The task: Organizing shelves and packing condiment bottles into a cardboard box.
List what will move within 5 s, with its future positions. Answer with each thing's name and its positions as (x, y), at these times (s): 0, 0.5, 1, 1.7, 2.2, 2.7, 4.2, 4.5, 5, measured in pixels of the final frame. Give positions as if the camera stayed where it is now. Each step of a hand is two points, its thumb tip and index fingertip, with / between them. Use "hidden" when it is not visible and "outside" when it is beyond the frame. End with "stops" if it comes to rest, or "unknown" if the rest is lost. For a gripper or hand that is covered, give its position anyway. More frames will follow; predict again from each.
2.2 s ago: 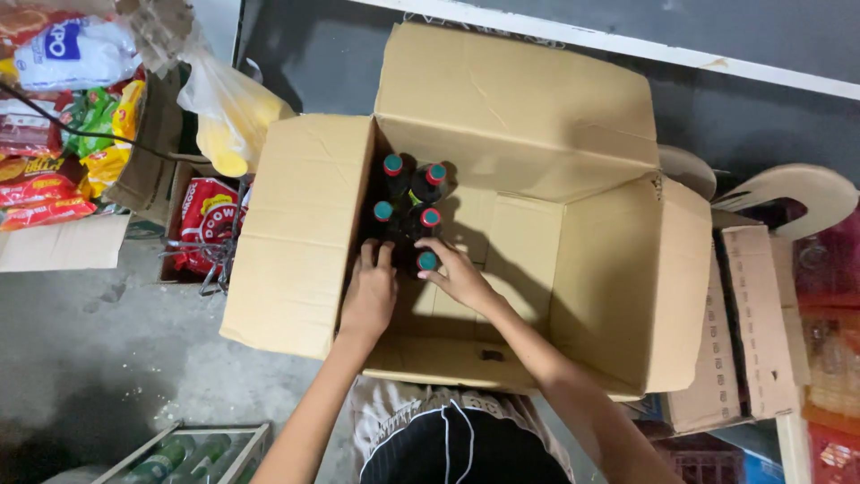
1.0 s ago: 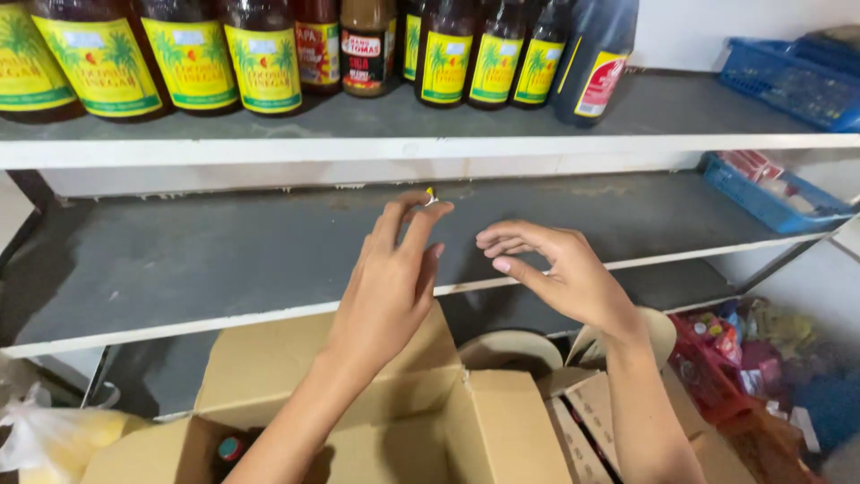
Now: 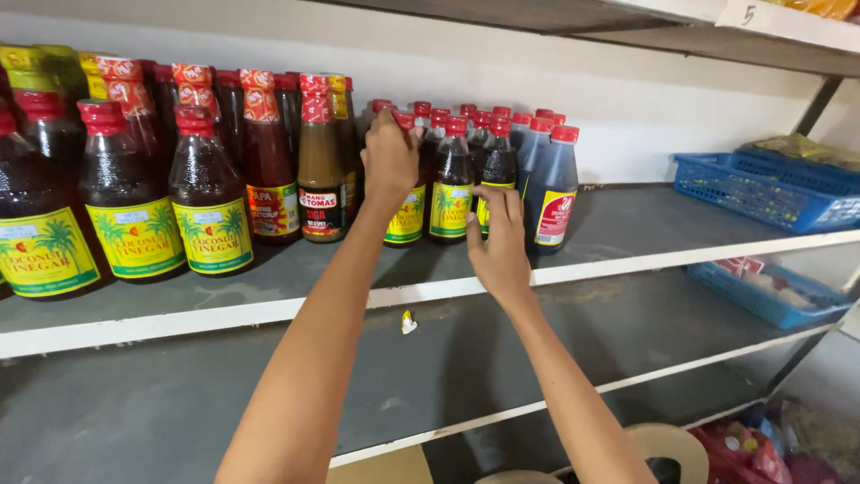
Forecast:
small coconut vinegar bottle: (404, 195) (397, 202) (386, 205) (367, 209) (304, 366) outside outside outside outside
small coconut vinegar bottle: (451, 187) (451, 187) (435, 196) (438, 195) (458, 310) outside outside outside outside
left hand: (417, 131)/(394, 118) (410, 155)/(391, 136) (404, 163)/(384, 143) (376, 168)/(364, 150) unknown
right hand: (472, 217)/(476, 190) (469, 145)/(479, 118) (426, 136)/(440, 124) (445, 151)/(445, 131) unknown

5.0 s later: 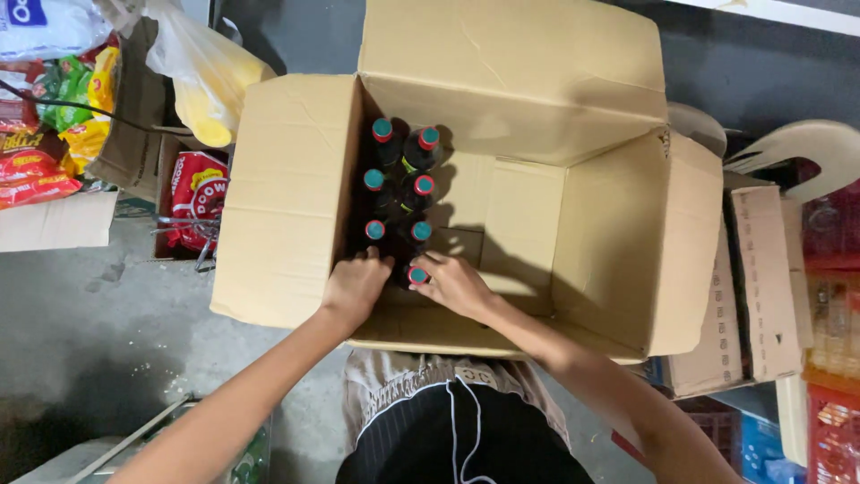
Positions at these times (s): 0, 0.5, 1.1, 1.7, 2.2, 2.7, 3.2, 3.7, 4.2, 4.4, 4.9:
dark bottle with red-green cap: (415, 233) (415, 233) (421, 231) (418, 237) (455, 223) (455, 223) (455, 223) (455, 223) (455, 223) (455, 223) hidden
dark bottle with red-green cap: (418, 192) (418, 192) (418, 192) (418, 192) (429, 190) (427, 191) (430, 191) (433, 185) (485, 163) (485, 163) hidden
left hand: (372, 270)/(379, 263) (369, 276)/(375, 270) (376, 224)/(376, 215) (371, 233)/(373, 239) (384, 182)/(392, 154) (376, 204)/(378, 191) (379, 202)/(384, 189) (382, 192)/(384, 181) (462, 120)/(467, 78) outside unknown
right hand: (413, 288)/(416, 266) (412, 295)/(413, 269) (418, 247)/(417, 215) (413, 249)/(410, 229) (428, 196)/(435, 172) (437, 194)/(427, 178) (434, 200)/(428, 182) (425, 196)/(417, 178) (478, 143)/(494, 90) (619, 12)/outside unknown

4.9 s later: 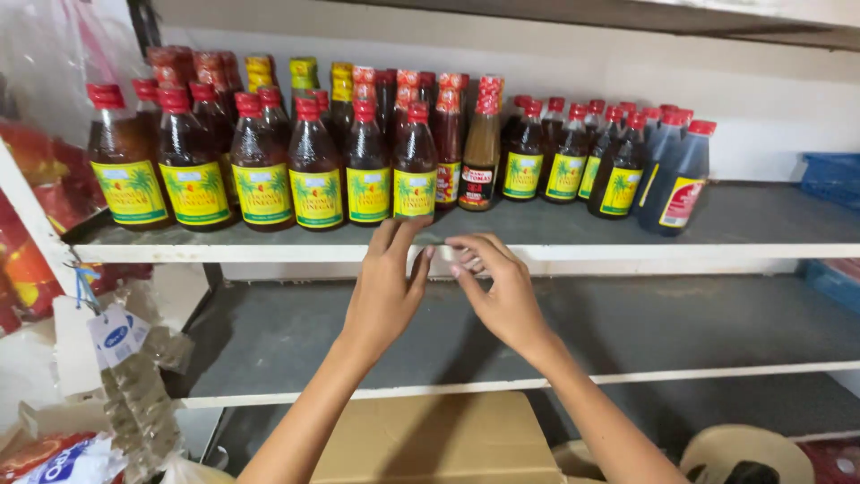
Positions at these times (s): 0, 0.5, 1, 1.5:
wide coconut vinegar bottle: (367, 171) (367, 171) (411, 170) (430, 148)
wide coconut vinegar bottle: (414, 168) (414, 168) (445, 177) (473, 159)
left hand: (428, 251)/(426, 219) (407, 156)/(387, 112) (412, 133)/(407, 105) (430, 138)/(417, 112)
right hand: (452, 272)/(450, 245) (446, 153)/(457, 111) (444, 133)/(447, 107) (476, 146)/(484, 119)

